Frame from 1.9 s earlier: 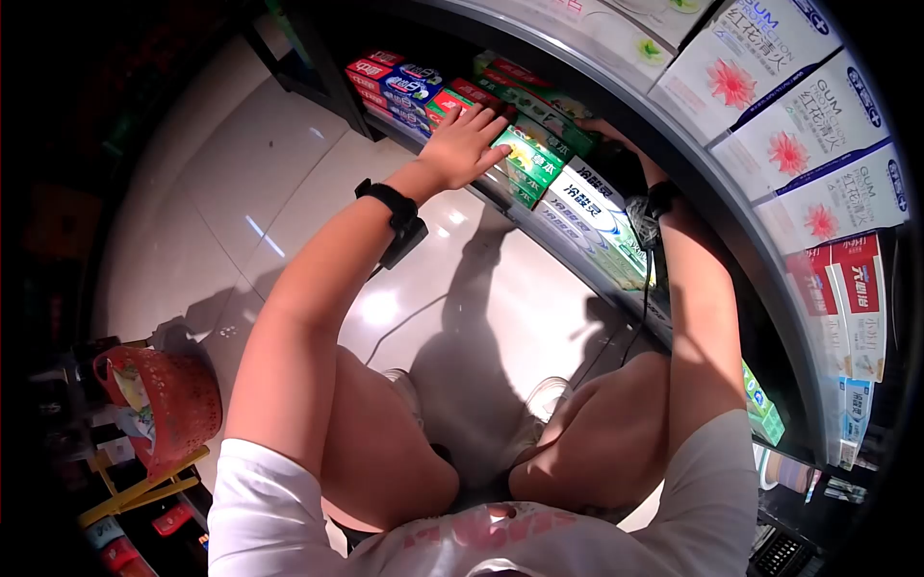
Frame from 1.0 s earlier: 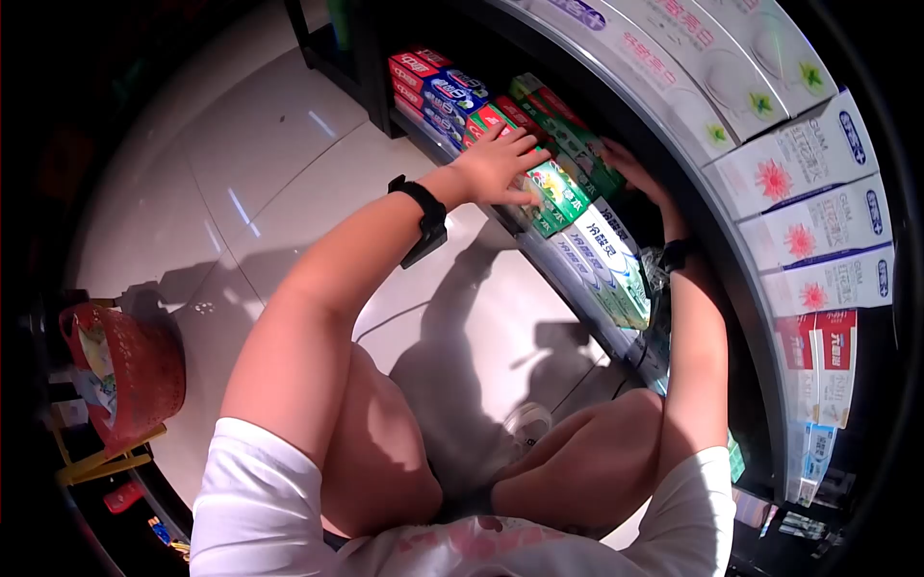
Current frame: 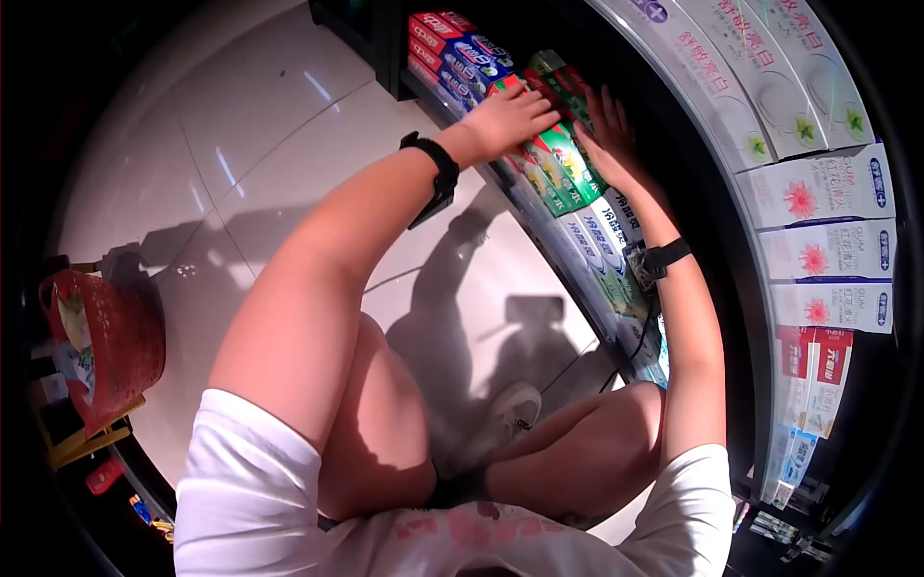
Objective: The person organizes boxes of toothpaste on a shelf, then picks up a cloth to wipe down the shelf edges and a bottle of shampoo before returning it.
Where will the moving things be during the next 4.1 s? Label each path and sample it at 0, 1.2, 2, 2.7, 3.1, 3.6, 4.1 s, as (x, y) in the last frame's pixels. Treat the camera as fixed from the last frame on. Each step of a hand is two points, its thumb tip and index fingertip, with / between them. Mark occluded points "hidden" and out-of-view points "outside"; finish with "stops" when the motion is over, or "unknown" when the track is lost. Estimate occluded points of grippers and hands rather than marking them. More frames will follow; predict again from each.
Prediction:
left hand: (518, 141)/(560, 109) (678, 335)/(703, 309) (645, 379)/(673, 336) (672, 395)/(693, 366) (675, 393)/(684, 372) stops

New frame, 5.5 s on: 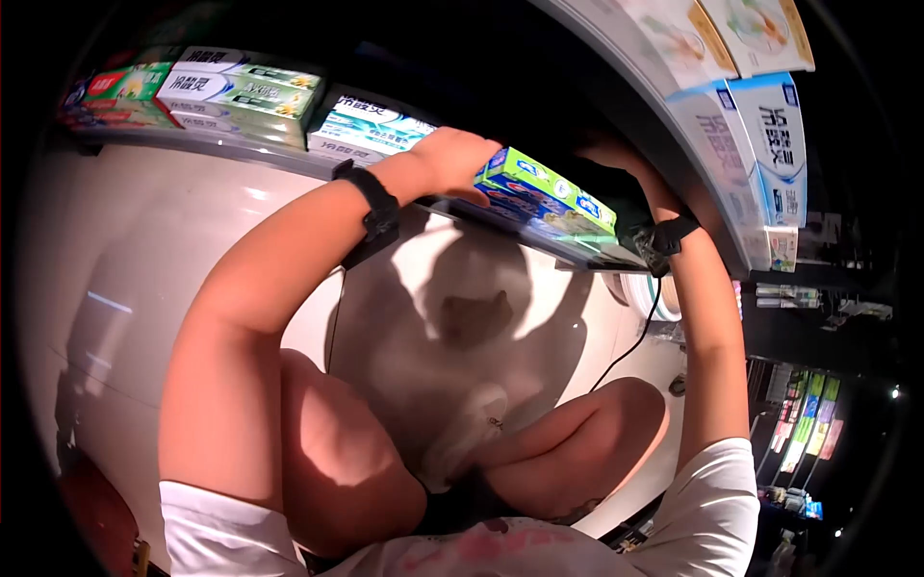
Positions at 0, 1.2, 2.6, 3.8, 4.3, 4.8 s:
lime green and blue toothpaste box: hidden hidden (540, 143) (570, 175) stops
left hand: (484, 195)/(488, 156) (484, 191)/(493, 161) (479, 199)/(485, 149) (478, 198)/(497, 149) (474, 199)/(492, 153) (526, 200)/(559, 128)
right hand: (565, 140)/(563, 123) (542, 149)/(537, 128) (575, 177)/(581, 144) (536, 225)/(531, 149) (534, 221)/(532, 157) (625, 265)/(633, 210)

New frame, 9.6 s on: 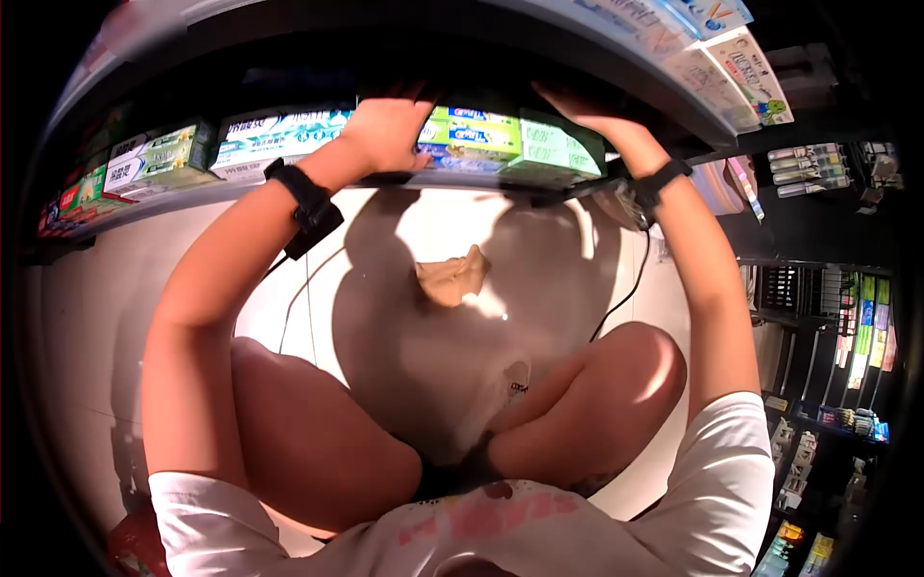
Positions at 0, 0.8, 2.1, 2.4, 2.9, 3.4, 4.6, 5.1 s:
brown cleaning cloth: (450, 277) (453, 288) (704, 489) hidden hidden hidden hidden hidden
left hand: (424, 149)/(437, 82) (470, 222)/(514, 191) (712, 508)/(729, 479) unknown
right hand: (534, 86)/(543, 64) (469, 298)/(456, 291) (717, 499)/(722, 459) unknown

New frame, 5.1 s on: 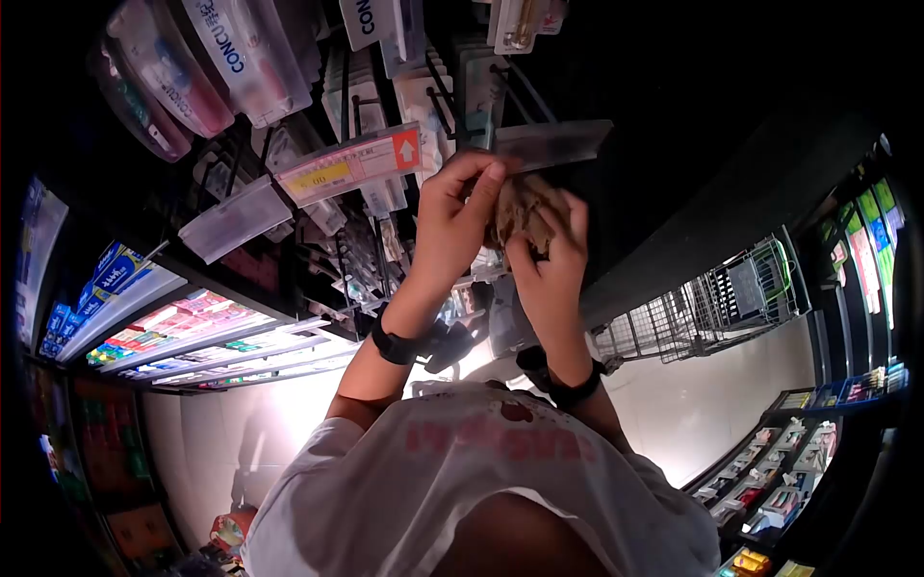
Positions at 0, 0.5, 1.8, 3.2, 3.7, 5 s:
brown cleaning cloth: (528, 212) (540, 194) (521, 232) (579, 152) (569, 184) (602, 223)
left hand: (497, 165)/(507, 168) (507, 170)/(496, 180) (507, 165)/(497, 180) (527, 170)/(541, 158) (539, 151)/(550, 160) (508, 185)/(516, 181)
right hand: (519, 228)/(524, 190) (532, 190)/(535, 152) (530, 246)/(549, 202) (548, 198)/(565, 140) (546, 220)/(583, 179) (581, 250)/(605, 229)

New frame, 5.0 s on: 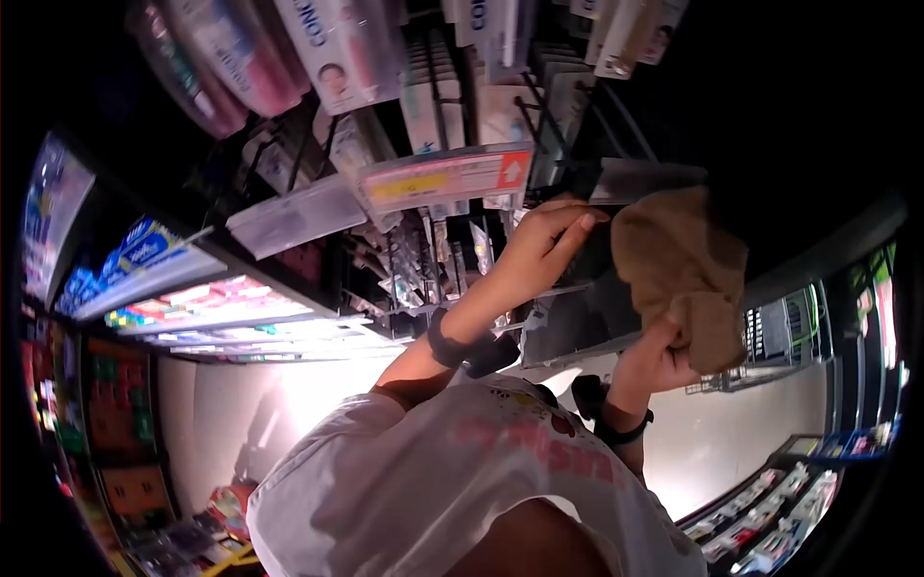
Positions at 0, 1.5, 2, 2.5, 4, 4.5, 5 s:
brown cleaning cloth: (681, 271) (501, 330) (543, 382) (492, 361) (281, 275) (300, 294) (281, 272)
left hand: (594, 216)/(598, 211) (428, 290)/(420, 262) (545, 372)/(521, 331) (455, 313)/(459, 315) (250, 249)/(270, 264) (242, 252)/(276, 260) (263, 256)/(279, 250)
right hand: (659, 294)/(683, 277) (559, 326)/(560, 326) (523, 337)/(516, 335) (511, 354)/(475, 321) (294, 284)/(284, 279) (305, 284)/(300, 275) (298, 275)/(281, 252)

